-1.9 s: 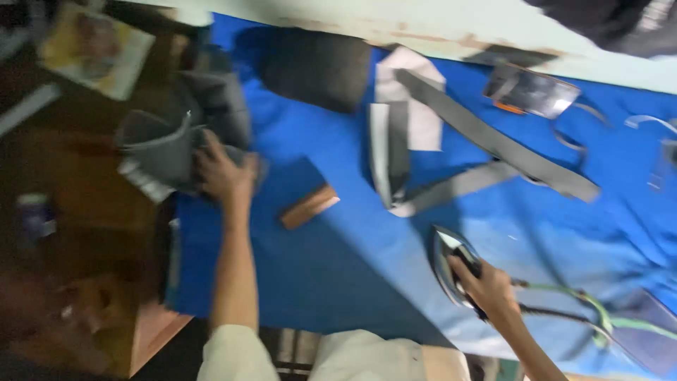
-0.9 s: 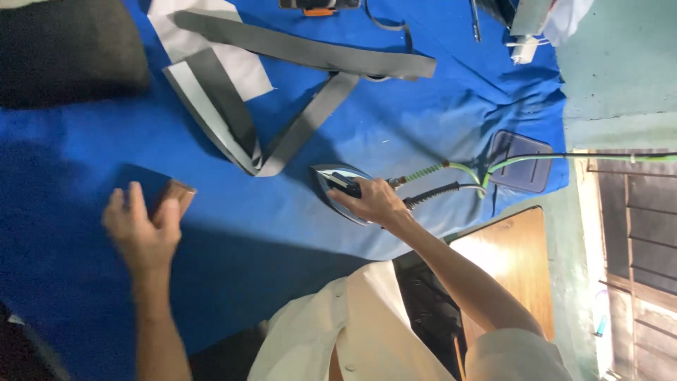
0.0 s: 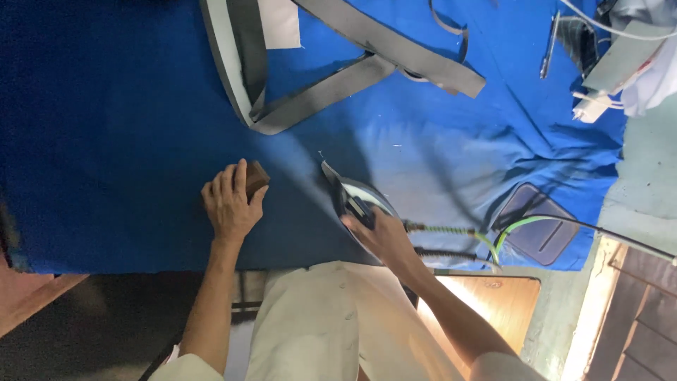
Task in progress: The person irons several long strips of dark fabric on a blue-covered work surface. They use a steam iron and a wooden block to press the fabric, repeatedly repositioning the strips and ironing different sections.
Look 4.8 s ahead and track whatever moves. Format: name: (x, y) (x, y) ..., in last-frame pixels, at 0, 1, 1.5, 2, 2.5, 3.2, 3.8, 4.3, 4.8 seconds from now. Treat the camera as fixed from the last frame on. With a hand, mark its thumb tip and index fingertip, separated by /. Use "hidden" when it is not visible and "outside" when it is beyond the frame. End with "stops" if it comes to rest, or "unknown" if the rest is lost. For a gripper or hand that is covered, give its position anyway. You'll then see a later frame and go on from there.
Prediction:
steam iron: (366, 214) (377, 230) (430, 248) (450, 246) (443, 250) (380, 234) (335, 188) (359, 223) (327, 189)
wooden block: (243, 183) (314, 169) (348, 208) (225, 140) (225, 140) (225, 140) (225, 140) (239, 158) (243, 164)
short grey fabric piece: (330, 173) (330, 173) (330, 173) (358, 195) (348, 199) stops
left hand: (268, 186)/(244, 161) (340, 191)/(353, 164) (366, 227)/(387, 206) (328, 182)/(339, 157) (356, 209)/(358, 205) (335, 192)/(310, 160) (259, 156)/(261, 146) (267, 169)/(253, 138) (275, 169)/(258, 139)
right hand: (346, 232)/(367, 226) (340, 247)/(365, 256) (408, 266)/(420, 270) (449, 233)/(452, 261) (432, 238)/(437, 260) (361, 266)/(371, 257) (301, 193)/(329, 210) (321, 242)/(352, 241) (290, 189)/(320, 205)

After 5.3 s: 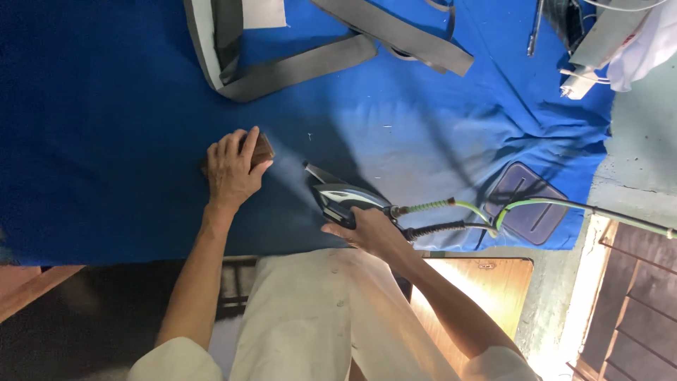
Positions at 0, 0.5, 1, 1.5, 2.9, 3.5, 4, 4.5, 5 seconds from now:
steam iron: (354, 205) (315, 168) (374, 215) (404, 225) (521, 211) stops
wooden block: (240, 156) (226, 145) (296, 169) (299, 172) (210, 148) stops
short grey fabric piece: (322, 175) (322, 175) (322, 175) (322, 175) (402, 212) (466, 343) (462, 344) stops
long thin dark fabric strip: hidden hidden hidden hidden outside (447, 16) (295, 181) (248, 161) (249, 162)
left hand: (271, 161)/(256, 129) (258, 147)/(230, 118) (323, 188)/(334, 163) (334, 192)/(343, 169) (404, 205)/(394, 208) (391, 131)/(400, 132) (222, 158)/(221, 164) (180, 135)/(172, 125) (340, 217)/(350, 197)
right hand: (328, 231)/(355, 234) (282, 174)/(308, 187) (352, 242)/(375, 242) (378, 248)/(400, 248) (411, 214)/(395, 207) (448, 285)/(452, 281) (356, 202)/(358, 216) (347, 193)/(353, 198) (381, 204)/(395, 202)

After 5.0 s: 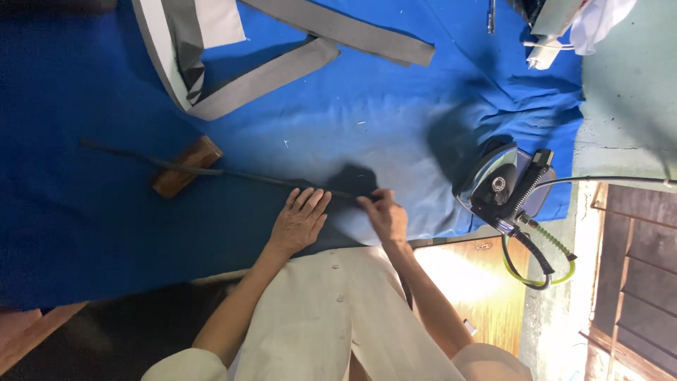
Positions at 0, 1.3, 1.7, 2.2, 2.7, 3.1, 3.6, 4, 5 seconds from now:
steam iron: (501, 186) (373, 217) (340, 198) (297, 184) (264, 180) (255, 178) (259, 177) (251, 174) (292, 191)
wooden block: (186, 166) (186, 166) (186, 166) (186, 166) (186, 166) (188, 158) (122, 113) (144, 192) (181, 238)
long thin dark fabric strip: (224, 173) (179, 178) stops
left hand: (325, 216)/(331, 195) (315, 206)/(320, 188) (240, 188)/(243, 169) (222, 183)/(220, 165) (206, 182)/(206, 164) (203, 158)/(188, 129) (153, 118)/(130, 77) (166, 197)/(128, 161) (206, 225)/(177, 207)
right hand: (365, 198)/(379, 194) (351, 231)/(375, 235) (324, 224)/(352, 220) (274, 215)/(304, 208) (230, 208)/(271, 203) (215, 199)/(256, 199) (219, 201)/(259, 198) (213, 198)/(257, 197) (261, 220)/(300, 214)

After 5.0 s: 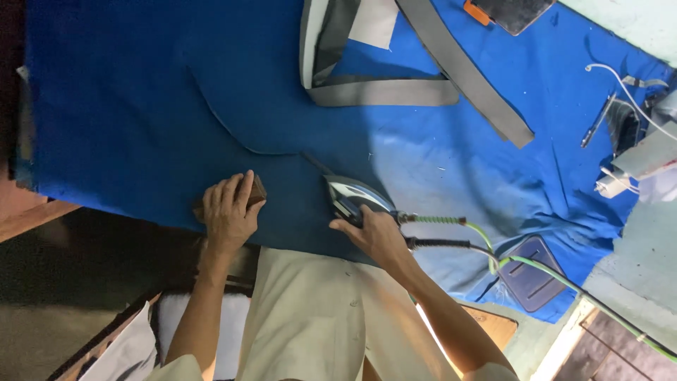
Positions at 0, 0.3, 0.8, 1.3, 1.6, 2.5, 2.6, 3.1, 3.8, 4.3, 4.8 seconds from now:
steam iron: (361, 206) (334, 180) (397, 235) (384, 217) (378, 216) (442, 249) (447, 251) (519, 283) (523, 278) (521, 283) (521, 283)
wooden block: (231, 198) (229, 195) (328, 186) (305, 160) (307, 158) (355, 198) (357, 199) (373, 212) (385, 168) (374, 148) (374, 148)
long thin dark fabric strip: (270, 153) (270, 153) (270, 153) (270, 153) (270, 153) (270, 153) (270, 153) (270, 153) (270, 153) (279, 168) (275, 146)
left hand: (265, 199)/(251, 173) (266, 196)/(252, 169) (351, 204)/(366, 185) (338, 186)/(351, 166) (343, 176)/(350, 162) (378, 222)/(398, 213) (381, 226)/(400, 217) (392, 235)/(411, 231) (409, 208)/(424, 184) (363, 241)/(367, 232) (231, 82)/(221, 93)
right hand: (330, 224)/(361, 231) (304, 193)/(334, 204) (377, 259)/(397, 249) (377, 246)/(369, 238) (371, 253)/(361, 240) (419, 269)/(433, 268) (426, 274)/(439, 269) (546, 269)/(524, 284) (564, 269)/(544, 283) (425, 245)/(403, 233) (374, 235)/(369, 237)

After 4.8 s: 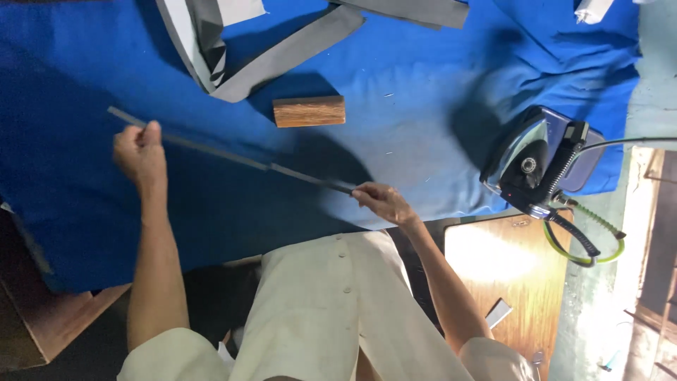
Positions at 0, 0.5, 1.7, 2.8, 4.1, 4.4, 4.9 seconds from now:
steam iron: (533, 165) (533, 165) (497, 184) (335, 169) (245, 151) (257, 153) (253, 151)
wooden block: (309, 111) (309, 111) (309, 111) (309, 111) (309, 111) (314, 106) (237, 63)
long thin dark fabric strip: (238, 159) (231, 160) (190, 144) stops
left hand: (153, 122)/(152, 137) (148, 141)/(113, 141) (351, 198)/(358, 178) (249, 168)/(247, 150) (215, 106)/(226, 93) (312, 132)/(323, 93) (253, 93)/(230, 32)
right hand: (353, 191)/(352, 196) (354, 178)/(350, 171) (500, 164)/(498, 177) (319, 198)/(344, 189) (215, 174)/(249, 167) (209, 175)/(240, 163) (212, 175)/(254, 170)

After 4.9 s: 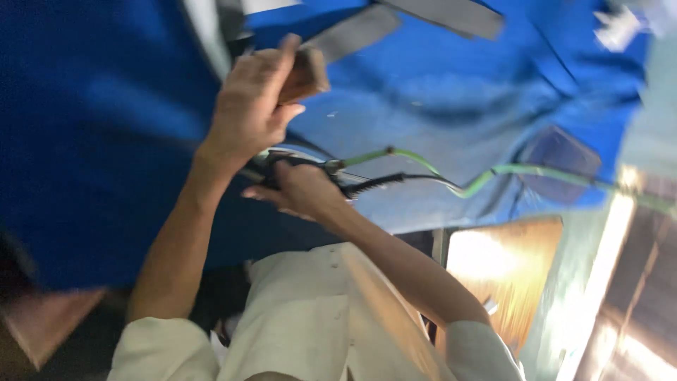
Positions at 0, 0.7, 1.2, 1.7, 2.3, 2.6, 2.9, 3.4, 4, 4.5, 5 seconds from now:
steam iron: (296, 173) (278, 166) (359, 195) (322, 180) (328, 184) (384, 185) (398, 195) (382, 193) (440, 193) (546, 196) (549, 184)
wooden block: (288, 78) (166, 222) (266, 171) (256, 166) (256, 166) (256, 166) (262, 162) (277, 165) (329, 174) (361, 184) (367, 170)
left hand: (298, 110)/(291, 48) (194, 210)/(147, 197) (300, 178)/(295, 144) (369, 216)/(367, 198) (396, 213)/(395, 192) (322, 227)/(321, 212) (299, 177)/(278, 153) (311, 175)/(314, 142) (357, 192)/(376, 172) (387, 201)/(404, 189) (379, 184)/(403, 180)
right hand: (250, 196)/(287, 186) (251, 195)/(285, 186) (345, 225)/(367, 211) (295, 223)/(319, 195) (301, 213)/(332, 192) (361, 213)/(386, 196) (377, 224)/(401, 208) (361, 225)/(385, 212) (425, 235)/(437, 217) (569, 164)/(557, 188) (599, 154)/(582, 170)

